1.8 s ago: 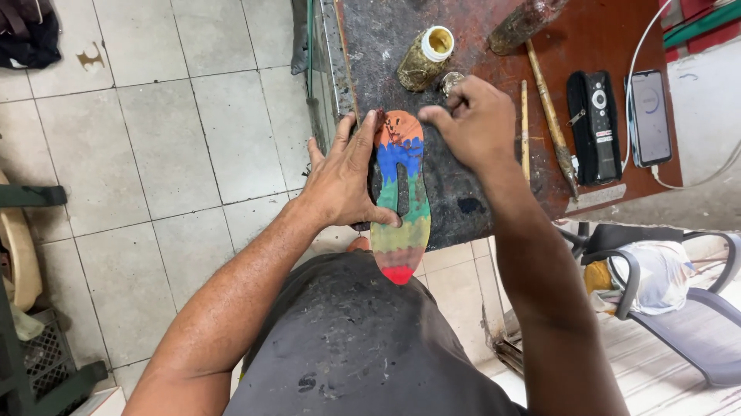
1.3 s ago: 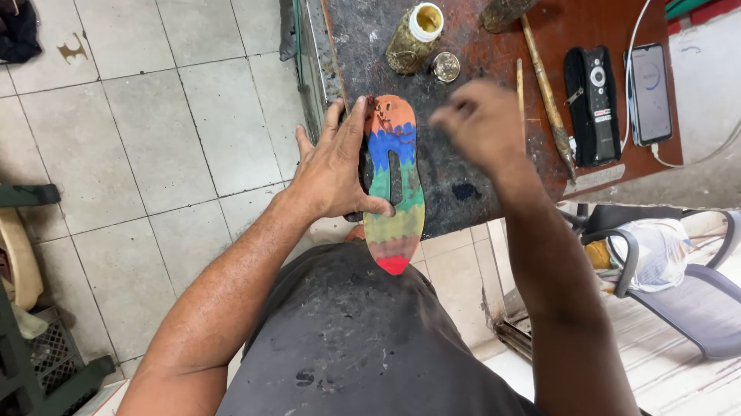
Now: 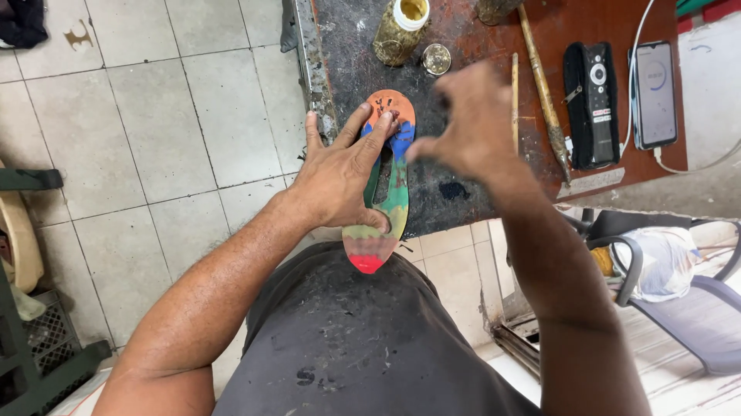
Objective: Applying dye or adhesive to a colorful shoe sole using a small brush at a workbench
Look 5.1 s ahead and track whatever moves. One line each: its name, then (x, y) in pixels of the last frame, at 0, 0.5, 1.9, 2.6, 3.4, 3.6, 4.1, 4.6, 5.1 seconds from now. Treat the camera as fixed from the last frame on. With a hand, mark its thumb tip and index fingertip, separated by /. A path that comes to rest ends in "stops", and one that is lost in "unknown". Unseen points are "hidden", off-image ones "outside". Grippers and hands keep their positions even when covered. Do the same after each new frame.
left hand: (385, 232)/(389, 115) (385, 231)/(385, 114) (382, 228)/(380, 110) (360, 142)/(347, 47) (390, 92)/(362, 66) (404, 97)/(363, 45) (390, 128)/(372, 61) (353, 45)/(345, 43) (410, 133)/(379, 65)
right hand: (397, 156)/(433, 92) (380, 197)/(396, 125) (391, 129)/(424, 88) (377, 190)/(388, 183) (367, 255)/(387, 199) (378, 210)/(387, 197) (389, 195)/(387, 200) (399, 207)/(385, 201) (398, 210)/(384, 201)

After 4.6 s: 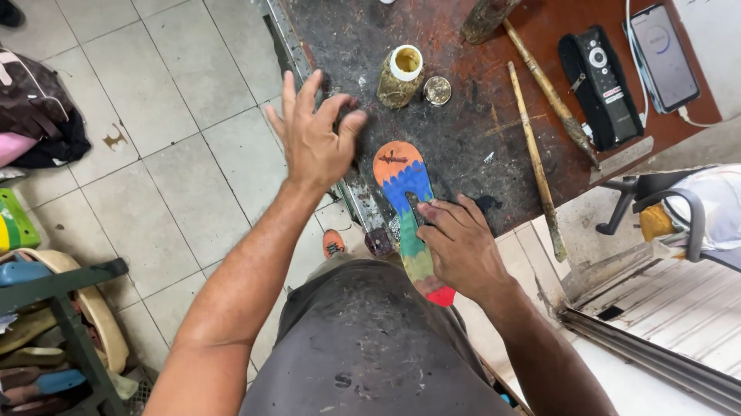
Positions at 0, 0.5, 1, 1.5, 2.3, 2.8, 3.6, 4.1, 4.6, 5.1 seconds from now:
multicolored shoe sole: (415, 223) (416, 222) (416, 222) (420, 225) (424, 229) (421, 231) (401, 233) stops
left hand: (359, 110)/(351, 105) (428, 167)/(384, 113) (357, 105)/(325, 91) (394, 116)/(348, 107) (399, 142)/(336, 100) (360, 144)/(346, 134) (324, 331)/(342, 320) (357, 144)/(342, 106) (326, 174)/(339, 168) (348, 299)/(355, 310)
right hand: (435, 235)/(420, 234) (434, 239)/(420, 234) (436, 238)/(422, 233) (439, 237)/(428, 237) (441, 237)/(430, 233) (438, 224)/(443, 190) (343, 321)/(345, 308) (387, 382)/(381, 373) (405, 383)/(415, 359) (344, 309)/(355, 283)

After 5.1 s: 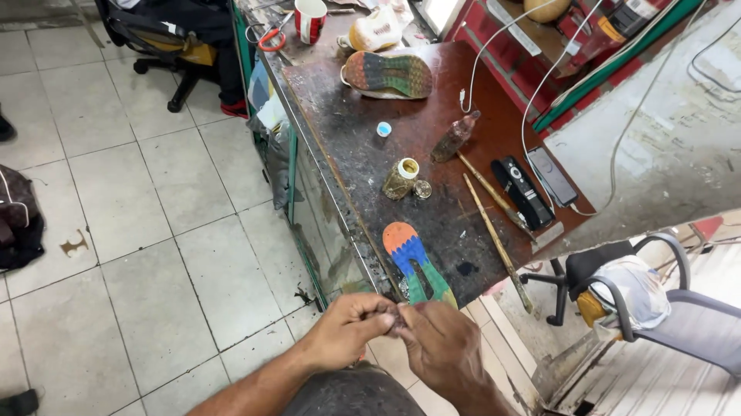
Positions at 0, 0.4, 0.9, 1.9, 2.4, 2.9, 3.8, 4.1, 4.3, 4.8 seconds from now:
multicolored shoe sole: (419, 273) (419, 273) (419, 273) (419, 273) (419, 284) (432, 283) (411, 257) (418, 256) (420, 257) (419, 238)
open jar of yellow glue: (401, 179) (401, 179) (401, 179) (401, 179) (401, 179) (401, 179) (376, 137) stops
left hand: (396, 319)/(402, 329) (330, 346)/(344, 290) (284, 327)/(298, 320) (318, 357)/(353, 300) (338, 292)/(329, 267) (393, 267)/(376, 230) (384, 159)/(359, 117) (382, 175)/(366, 157) (399, 219)/(396, 195) (381, 193)/(393, 186)
right hand: (394, 328)/(401, 306) (352, 351)/(357, 363) (286, 378)/(294, 342) (419, 217)/(423, 203) (394, 281)/(410, 243) (418, 268)/(433, 247) (385, 271)/(396, 224) (459, 263)/(460, 245) (464, 289)/(471, 271) (441, 318)/(440, 301)

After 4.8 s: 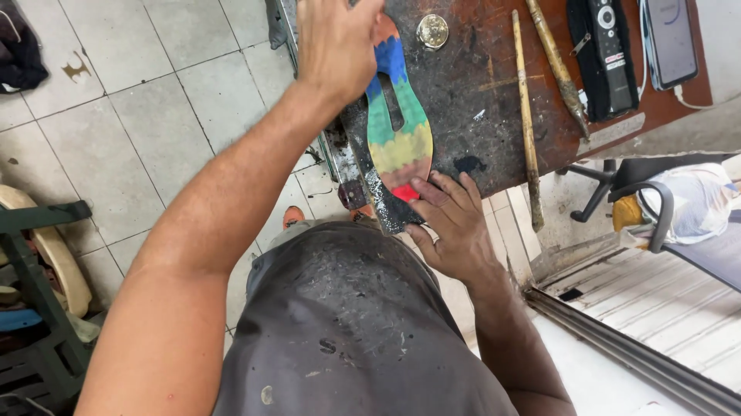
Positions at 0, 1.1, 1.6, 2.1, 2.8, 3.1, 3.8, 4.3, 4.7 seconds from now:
long thin wooden brush: (528, 120) (528, 114) (528, 97) (507, 72) stops
left hand: (351, 28)/(368, 15) (290, 111)/(279, 117) (264, 128)/(243, 152) (292, 165)/(383, 109) (452, 283)/(435, 143) (469, 261)/(438, 136) (243, 107)/(228, 74) (313, 89)/(291, 54) (329, 111)/(306, 79)
right hand: (404, 225)/(409, 204) (499, 132)/(535, 112) (523, 135)/(530, 117) (403, 130)/(413, 110) (436, 158)/(463, 167) (466, 140)/(477, 170) (506, 1)/outside outside outside

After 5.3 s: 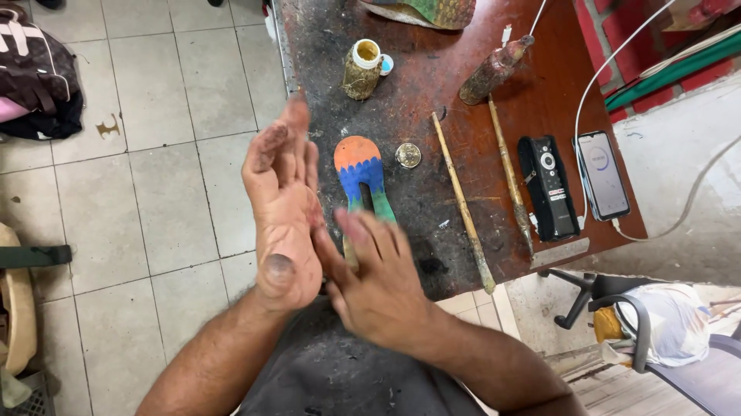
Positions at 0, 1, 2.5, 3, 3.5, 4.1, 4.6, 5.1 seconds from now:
long thin wooden brush: (463, 202) (463, 202) (450, 12) (489, 53) (622, 88) (508, 142) (495, 98) (482, 120)
left hand: (279, 267)/(273, 130) (241, 158)/(228, 104) (375, 105)/(361, 56) (371, 101)/(342, 47) (299, 124)/(267, 71) (331, 246)/(322, 218) (378, 296)/(362, 261) (381, 297)/(362, 261)
right hand: (328, 285)/(318, 230) (447, 233)/(470, 209) (380, 60)/(384, 51) (454, 38)/(452, 45) (662, 90)/(642, 83) (433, 126)/(432, 126) (375, 135)/(392, 129) (348, 168)/(358, 163)

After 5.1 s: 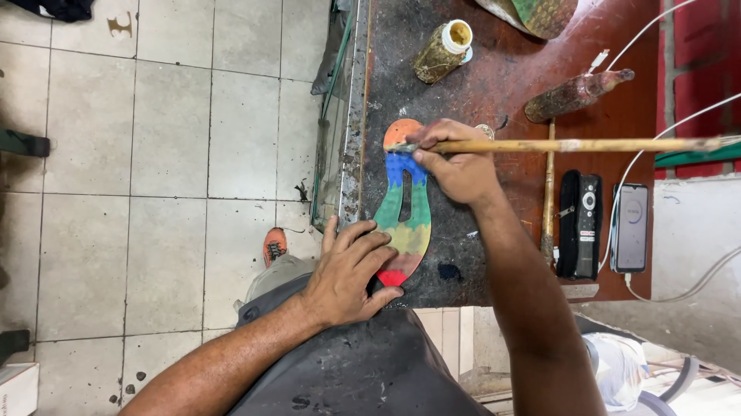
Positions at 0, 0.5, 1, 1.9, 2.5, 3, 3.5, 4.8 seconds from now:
long thin wooden brush: (567, 146) (589, 149) (565, 117) (589, 139) (596, 162) (571, 99) (568, 122) (585, 188)
left hand: (404, 293)/(394, 252) (422, 290)/(422, 244) (415, 290)/(417, 242) (428, 267)/(418, 239) (424, 250)/(426, 218) stops
right hand: (405, 152)/(418, 150) (446, 132)/(457, 133) (408, 139)/(424, 135) (443, 149)/(458, 149) (444, 161)/(459, 163) (414, 125)/(429, 126) (413, 164)/(429, 165) (442, 177)/(452, 179)

